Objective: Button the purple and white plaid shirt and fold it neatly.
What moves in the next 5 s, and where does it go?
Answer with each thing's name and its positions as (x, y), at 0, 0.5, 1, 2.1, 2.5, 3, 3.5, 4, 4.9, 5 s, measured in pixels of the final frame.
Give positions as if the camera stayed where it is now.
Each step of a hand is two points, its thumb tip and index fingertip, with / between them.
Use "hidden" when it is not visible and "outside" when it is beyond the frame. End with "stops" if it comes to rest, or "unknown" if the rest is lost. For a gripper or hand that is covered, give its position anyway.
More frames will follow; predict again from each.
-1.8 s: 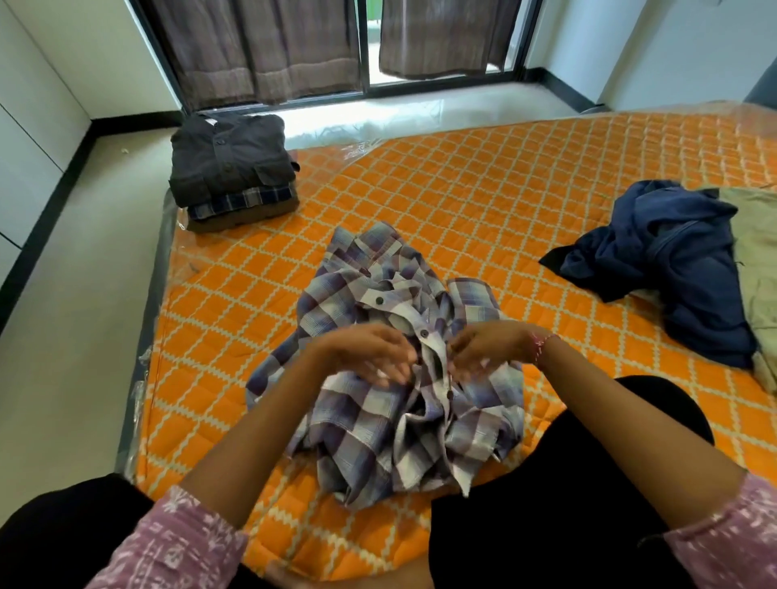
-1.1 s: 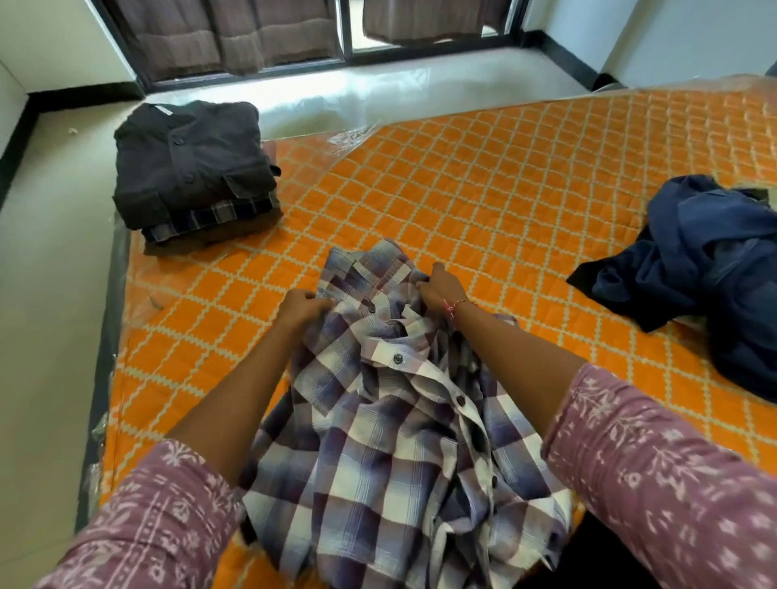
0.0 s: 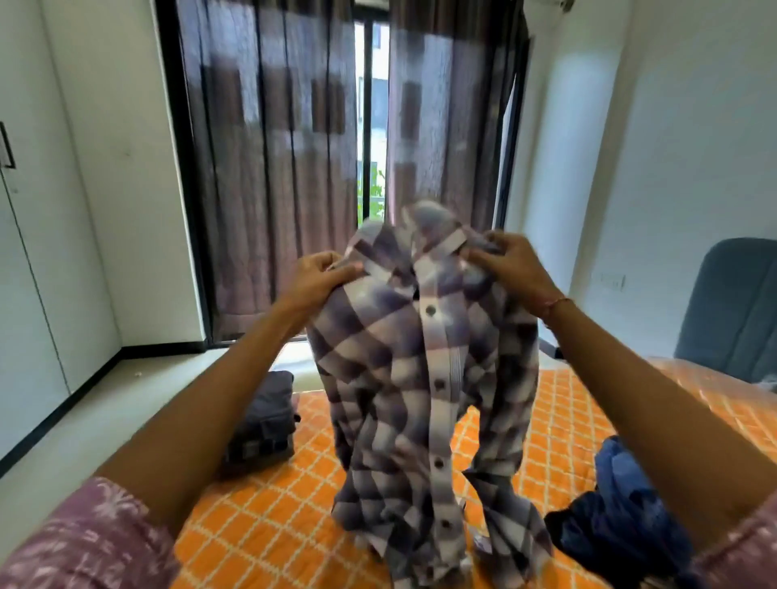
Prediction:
purple and white plaid shirt: (419, 389) (428, 419) (438, 428) (442, 372) (440, 418) (439, 439) (447, 282) (437, 440) (439, 472) (438, 477)
left hand: (355, 267)/(347, 277) (339, 316)/(338, 317) (349, 330)/(332, 331) (351, 266)/(345, 233) (351, 310)/(342, 312) (385, 343)/(390, 338) (382, 245)/(370, 215) (356, 491)/(351, 460) (401, 577)/(400, 577) (395, 588)/(380, 581)
right hand: (473, 249)/(477, 262) (531, 284)/(522, 283) (546, 288)/(536, 285) (568, 262)/(571, 254) (554, 307)/(558, 305) (504, 332)/(498, 328) (548, 237)/(537, 210) (514, 497)/(512, 470) (474, 588)/(468, 588) outside

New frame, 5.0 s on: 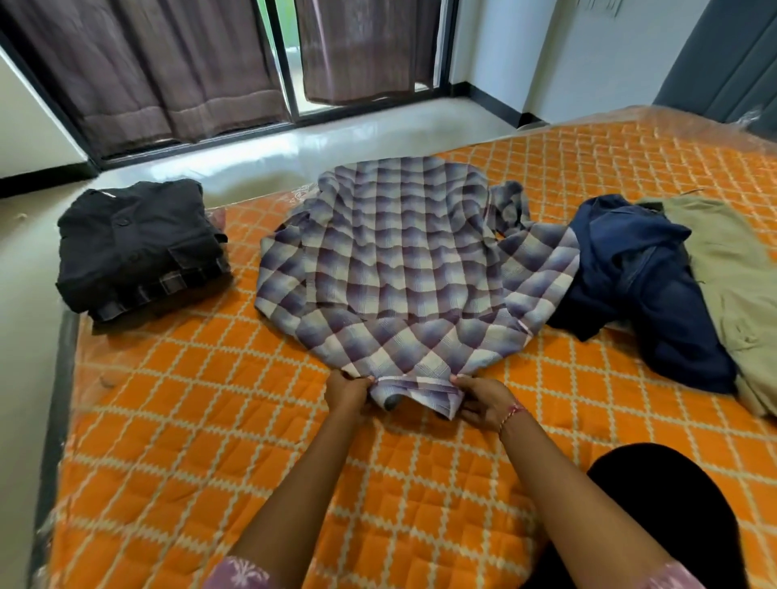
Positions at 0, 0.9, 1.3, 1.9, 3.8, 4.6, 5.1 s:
purple and white plaid shirt: (407, 277) (405, 320) (414, 369) (415, 340) (442, 381) (420, 406) (425, 323)
left hand: (373, 381)/(358, 377) (379, 469)/(377, 422) (390, 515)/(389, 517) (287, 318)/(299, 323) (350, 463)/(350, 416) (326, 484)/(311, 495) (325, 319)/(319, 316)
right hand: (449, 383)/(449, 383) (446, 479)/(446, 441) (448, 473)/(451, 481) (283, 304)/(305, 279) (533, 355)/(588, 362) (357, 464)/(354, 473) (337, 276)/(348, 272)

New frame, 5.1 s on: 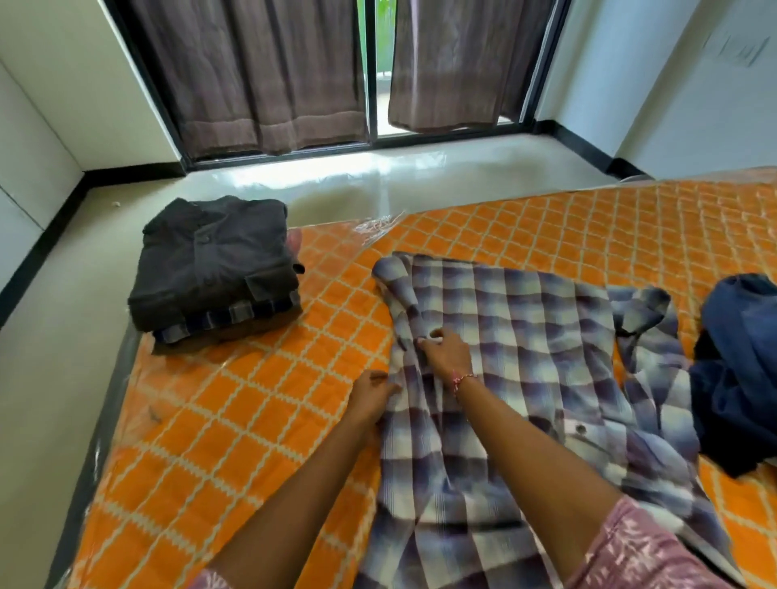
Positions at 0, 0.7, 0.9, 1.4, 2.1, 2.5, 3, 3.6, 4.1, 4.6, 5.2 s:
purple and white plaid shirt: (516, 407) (503, 374) (506, 373) (511, 386) (535, 467) (535, 528) (530, 537) (529, 568) (532, 558) (525, 538) (543, 538)
left hand: (396, 378)/(387, 370) (421, 274)/(416, 292) (430, 266)/(427, 288) (427, 288)/(428, 293) (433, 481)/(421, 462) (401, 517)/(387, 546) (394, 583)/outside outside outside/(486, 526) outside/(471, 523) outside/(515, 506)
right hand: (417, 330)/(428, 324) (451, 272)/(439, 286) (462, 254)/(455, 249) (490, 274)/(501, 270) (429, 451)/(446, 461) (467, 461)/(483, 490) (508, 524)/(524, 528) outside (637, 549)/(650, 518) (741, 431)/(716, 421) outside/(726, 499)

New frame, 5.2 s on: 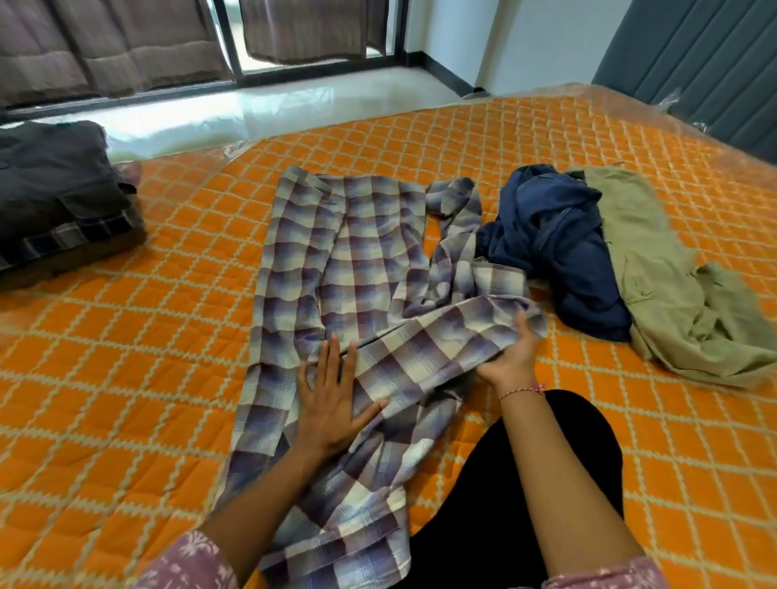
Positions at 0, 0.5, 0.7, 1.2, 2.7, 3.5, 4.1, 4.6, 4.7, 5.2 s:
purple and white plaid shirt: (364, 358) (368, 350) (356, 338) (351, 290) (355, 325) (364, 328) (317, 337) (303, 370) (305, 373) (312, 376)
left hand: (382, 394)/(347, 345) (381, 449)/(375, 384) (391, 329)/(391, 324) (308, 215)/(315, 236) (325, 358)/(306, 340) (399, 288)/(373, 258) (231, 294)/(250, 304) (188, 348)/(191, 357) (200, 363)/(176, 374) (216, 322)/(212, 316)
right hand: (506, 306)/(480, 302) (517, 270)/(489, 266) (471, 233)/(448, 256) (317, 217)/(343, 213) (312, 326)/(327, 297) (465, 274)/(457, 278) (270, 379)/(254, 323) (291, 424)/(278, 379) (313, 421)/(307, 390) (326, 415)/(325, 413)

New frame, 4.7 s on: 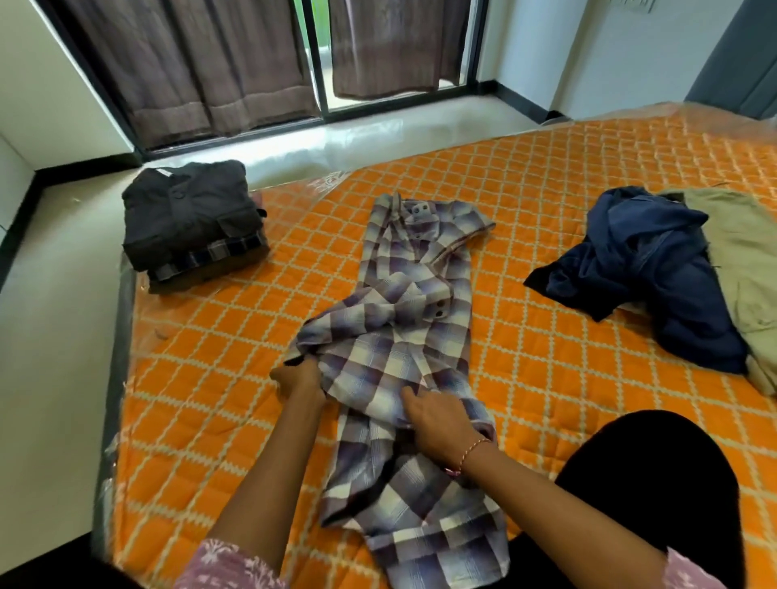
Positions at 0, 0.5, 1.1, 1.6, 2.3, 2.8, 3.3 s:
purple and white plaid shirt: (403, 376) (412, 379) (409, 352) (419, 294) (423, 301) (421, 293) (421, 310)
left hand: (315, 361)/(293, 369) (332, 325)/(326, 320) (370, 296)/(337, 276) (441, 256)/(445, 249) (423, 227)/(413, 223) (409, 228)/(404, 233) (422, 221)/(417, 212)
right hand: (414, 419)/(407, 392) (426, 415)/(423, 414) (441, 278)/(439, 289) (453, 192)/(449, 192) (462, 207)/(462, 209) (461, 187)/(461, 179) (431, 221)/(441, 206)

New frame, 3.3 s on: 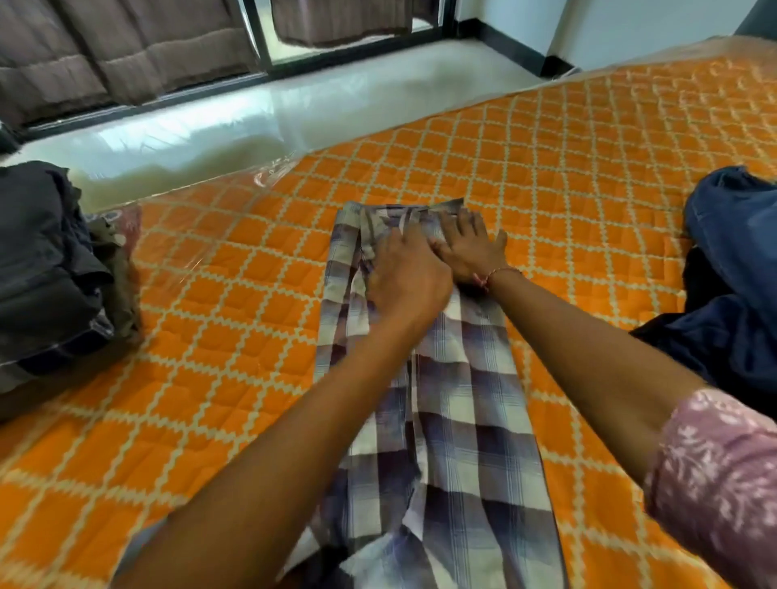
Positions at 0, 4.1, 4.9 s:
purple and white plaid shirt: (431, 413) (401, 477) (423, 418)
left hand: (425, 263)/(414, 241) (333, 230)/(341, 237) (375, 266)/(364, 246)
right hand: (434, 248)/(447, 217) (385, 162)/(352, 185) (456, 262)/(458, 242)

